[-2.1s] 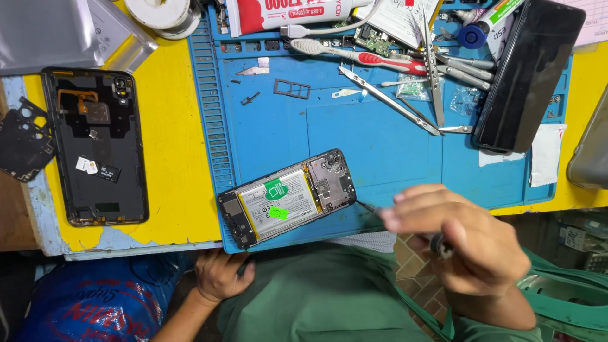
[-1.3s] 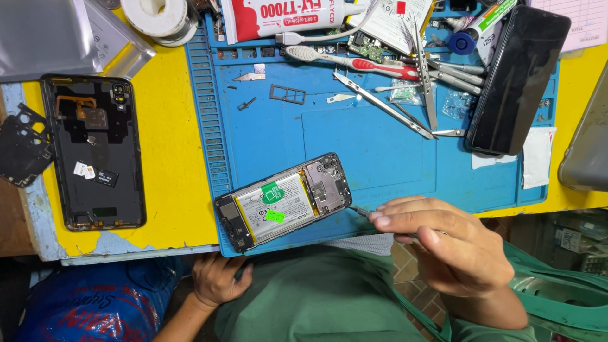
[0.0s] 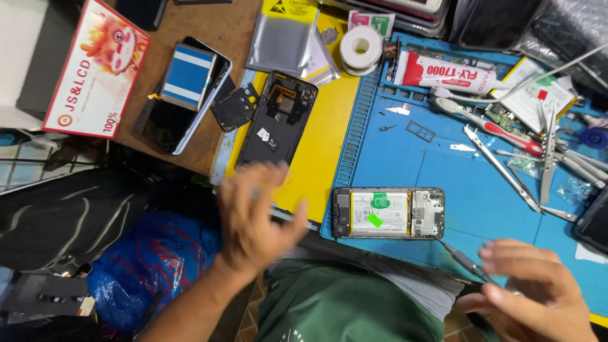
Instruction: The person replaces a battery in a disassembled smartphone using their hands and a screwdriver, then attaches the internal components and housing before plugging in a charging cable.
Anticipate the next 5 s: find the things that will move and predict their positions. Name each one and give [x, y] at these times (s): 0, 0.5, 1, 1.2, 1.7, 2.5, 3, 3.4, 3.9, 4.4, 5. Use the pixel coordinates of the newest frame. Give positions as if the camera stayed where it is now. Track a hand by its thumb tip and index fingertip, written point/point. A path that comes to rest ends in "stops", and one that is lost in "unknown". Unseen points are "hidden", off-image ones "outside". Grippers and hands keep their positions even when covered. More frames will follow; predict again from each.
opened smartphone: [388, 213] [388, 213] [388, 213] [388, 213] [388, 213] [395, 220] [313, 189] [295, 178] [306, 178] [398, 218] [411, 256]
precision screwdriver: [472, 267] [484, 255] [476, 263] [483, 260] [491, 266] [522, 260] [452, 251] [405, 241] [346, 229] [424, 287] [449, 313]
black phone back cover: [276, 125] [294, 129] [301, 131] [309, 136] [314, 128] [301, 134] stops
metal motherboard shield plate: [427, 213] [427, 213] [427, 213] [427, 213] [427, 213] [422, 215] [335, 159] [319, 152] [302, 144] stops
left hand: [304, 203]/[283, 168] [288, 167]/[261, 117] [281, 167]/[278, 110] [287, 170]/[295, 116] [294, 163]/[313, 109] [384, 244]/[394, 205] [314, 219]/[303, 176] [272, 173]/[311, 183] [285, 190]/[312, 173] [380, 241]/[373, 194] [416, 264]/[428, 229]
right hand: [470, 302]/[481, 274] [510, 266]/[519, 238] [471, 284]/[487, 266] [504, 268]/[515, 248] [516, 281]/[508, 270] [540, 275]/outside [463, 231]/[448, 200] [341, 202]/[329, 157] [312, 249]/[316, 192] [390, 278]/[385, 240] [416, 322]/[417, 311]

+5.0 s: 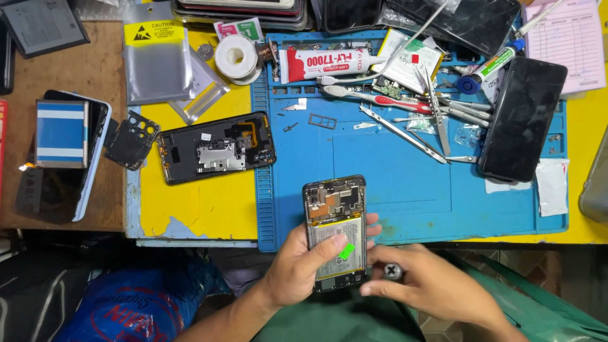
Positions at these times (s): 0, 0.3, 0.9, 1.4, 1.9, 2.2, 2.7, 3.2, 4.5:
opened smartphone: [336, 233] [341, 241] [352, 245] [350, 245] [348, 245] [347, 243] [349, 235] [326, 226] [351, 191]
precision screwdriver: [389, 272] [405, 246] [390, 247] [389, 240] [389, 244] [397, 255] [395, 298] [403, 154] [426, 155]
grey anti-static bag with yellow label: [158, 55] [158, 55] [158, 55] [158, 55] [158, 55] [158, 55] [158, 55] [158, 55] [74, 67]
left hand: [339, 240]/[345, 202] [345, 256]/[358, 222] [331, 251]/[383, 219] [327, 252]/[382, 225] [320, 245]/[370, 211] [321, 242]/[373, 208] [318, 241]/[365, 212] [278, 215]/[337, 187] [105, 60]/[78, 9]
right hand: [361, 292]/[363, 280] [372, 247]/[370, 234] [368, 248]/[365, 240] [365, 244]/[369, 241] [363, 246]/[371, 239] [367, 255]/[376, 253] [358, 268]/[352, 260] [390, 184]/[399, 146] [373, 232]/[363, 183]

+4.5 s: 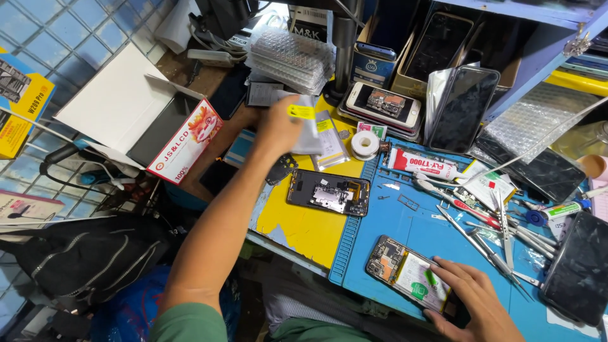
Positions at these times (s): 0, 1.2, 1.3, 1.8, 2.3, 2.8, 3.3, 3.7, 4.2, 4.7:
opened smartphone: [410, 276] [411, 276] [411, 276] [394, 278] [394, 278] [394, 278] [394, 278] [394, 278] [392, 279] [391, 287]
grey anti-static bag with yellow label: [300, 122] [300, 105] [300, 105] [300, 105] [300, 105] [300, 105] [300, 105] [300, 105] hidden hidden
silver anti-static bag with yellow label: [328, 144] [325, 145] [323, 146] [319, 124] [448, 183] [581, 192] [539, 192] stops
silver battery with yellow edge: hidden hidden hidden [336, 131] [460, 188] [442, 175] [445, 225] [426, 273] [407, 278] [407, 279]
left hand: [297, 122]/[297, 96] [333, 150]/[325, 115] [330, 139]/[321, 116] [316, 106]/[312, 105] [431, 161]/[427, 157] [433, 183]/[432, 165] [438, 230]/[438, 210] [377, 255]/[380, 242] [378, 259]/[373, 255] [383, 254]/[378, 247]
right hand: [428, 314]/[430, 264] [435, 315]/[442, 273] [439, 319]/[448, 279] [466, 303]/[471, 266] [512, 177]/[499, 192] outside [434, 244]/[448, 213] [411, 293]/[423, 257] [395, 301]/[397, 264] [393, 302]/[398, 266]

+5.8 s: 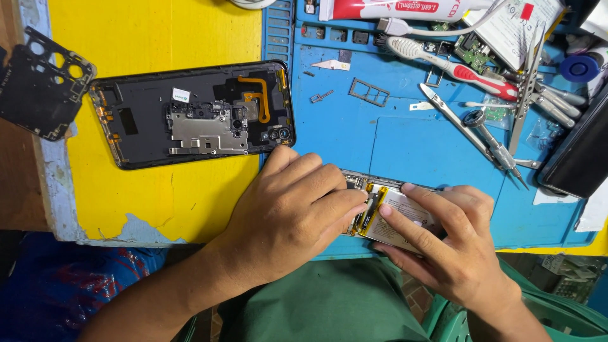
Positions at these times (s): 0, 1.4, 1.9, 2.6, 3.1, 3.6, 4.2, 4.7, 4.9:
opened smartphone: [371, 201] [382, 215] [385, 219] [386, 222] [387, 220] [386, 219] [387, 216] [369, 201] [362, 200]
silver battery with yellow edge: [401, 219] [398, 228] [396, 227] [397, 231] [396, 230] [395, 227] [392, 223] [397, 217] [401, 226]
left hand: [361, 195]/[354, 201] [344, 233]/[321, 254] [345, 241]/[323, 258] [346, 241]/[323, 259] [345, 243]/[319, 260] [351, 271]/[326, 258] [353, 272]/[323, 258] [333, 231]/[367, 184] [334, 237]/[391, 185]
right hand: [383, 244]/[387, 208] [380, 255]/[374, 207] [376, 260]/[370, 210] [380, 267]/[366, 207] [377, 264]/[364, 206] [373, 261]/[365, 206] [374, 257]/[363, 204] [372, 252]/[378, 198] [383, 244]/[390, 177]

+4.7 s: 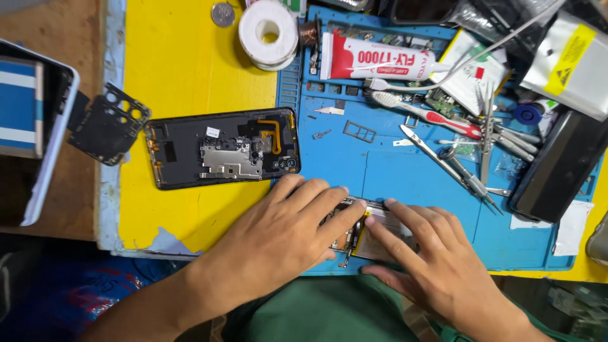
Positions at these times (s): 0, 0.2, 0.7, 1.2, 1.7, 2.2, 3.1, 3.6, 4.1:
opened smartphone: [366, 228] [366, 236] [481, 147] [462, 122] [440, 120] [441, 115] [403, 71] [419, 81] [418, 81]
silver battery with yellow edge: [388, 237] [390, 243] [462, 173] [438, 153] [424, 147] [420, 150] hidden hidden hidden
left hand: [332, 249]/[359, 205] [332, 253]/[377, 205] [466, 204]/[462, 168] [450, 138]/[417, 147] [427, 141]/[405, 140] [431, 136]/[398, 141] [447, 109]/[426, 61] [442, 143]/[430, 32] [446, 147]/[428, 28]
right hand: [367, 270]/[370, 219] [376, 262]/[379, 201] [433, 173]/[468, 125] [475, 129]/[482, 104] [450, 126]/[460, 111] [458, 119]/[466, 102] [415, 108]/[414, 105] [437, 122]/[437, 116] [437, 123]/[437, 122]

